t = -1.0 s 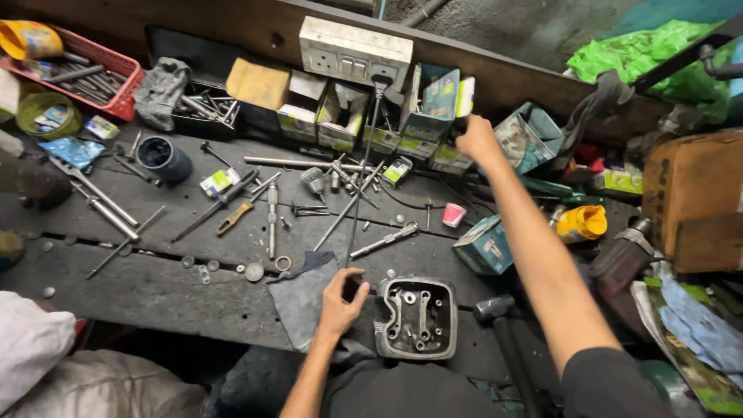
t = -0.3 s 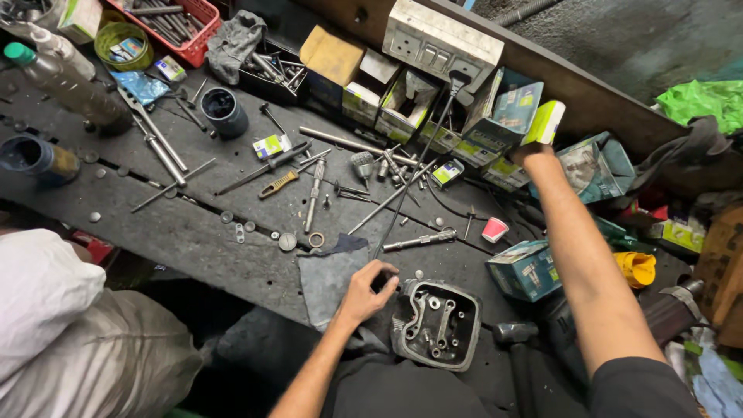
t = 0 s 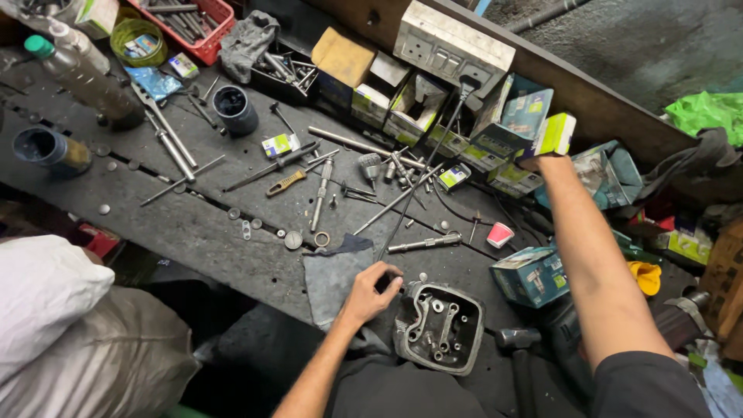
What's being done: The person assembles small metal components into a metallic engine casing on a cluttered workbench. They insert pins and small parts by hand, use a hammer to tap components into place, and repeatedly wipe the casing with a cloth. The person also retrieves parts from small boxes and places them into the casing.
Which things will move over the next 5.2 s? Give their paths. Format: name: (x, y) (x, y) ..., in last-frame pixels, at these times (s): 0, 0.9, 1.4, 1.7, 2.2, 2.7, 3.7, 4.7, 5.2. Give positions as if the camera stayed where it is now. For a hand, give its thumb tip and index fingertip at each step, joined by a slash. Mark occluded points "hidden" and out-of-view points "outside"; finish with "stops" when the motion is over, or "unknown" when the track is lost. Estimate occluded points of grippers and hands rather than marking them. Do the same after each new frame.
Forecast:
shiny metal valve guide pin: hidden hidden hidden hidden hidden (510, 299) (499, 333) stops
small dark metal sleeve: (384, 281) (386, 281) (386, 280) (385, 280) (382, 279) (456, 295) (481, 325) (480, 327) hidden
left hand: (399, 281)/(397, 274) (400, 278)/(398, 272) (400, 278)/(397, 272) (400, 278)/(398, 272) (396, 277)/(393, 271) (464, 307)/(466, 291) (488, 342)/(488, 319) (487, 342)/(482, 324) (487, 332)/(478, 330)
right hand: (508, 147)/(516, 143) (511, 151)/(519, 145) (508, 153)/(513, 142) (506, 156)/(513, 141) (538, 157)/(541, 145) (515, 311)/(525, 293) (503, 347)/(512, 330) (496, 356)/(514, 337) (493, 356)/(510, 338)

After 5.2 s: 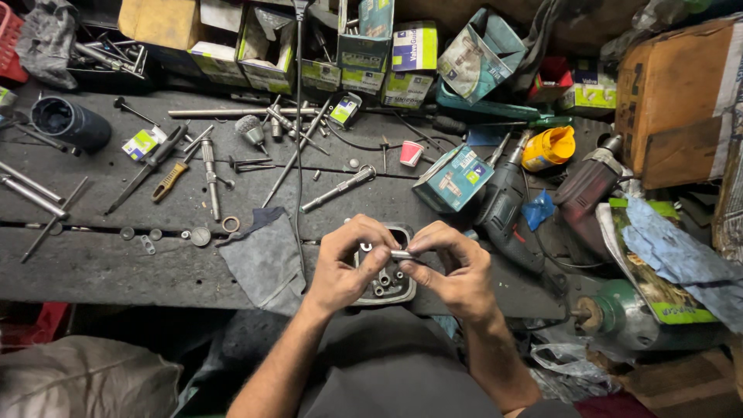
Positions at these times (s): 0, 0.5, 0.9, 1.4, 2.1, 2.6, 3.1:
shiny metal valve guide pin: (401, 254) (369, 275) (327, 257) (152, 181) (190, 224) (218, 256) (266, 288)
left hand: (388, 252)/(383, 254) (367, 285)/(366, 267) (314, 255)/(320, 248) (158, 162)/(156, 161) (103, 74)/(98, 77) (233, 240)/(228, 244) (274, 294)/(258, 271)
right hand: (404, 272)/(414, 250) (374, 279)/(379, 274) (350, 281)/(351, 267) (370, 263)/(365, 258) (390, 262)/(384, 258) (295, 287)/(295, 256) (283, 282)/(281, 277)

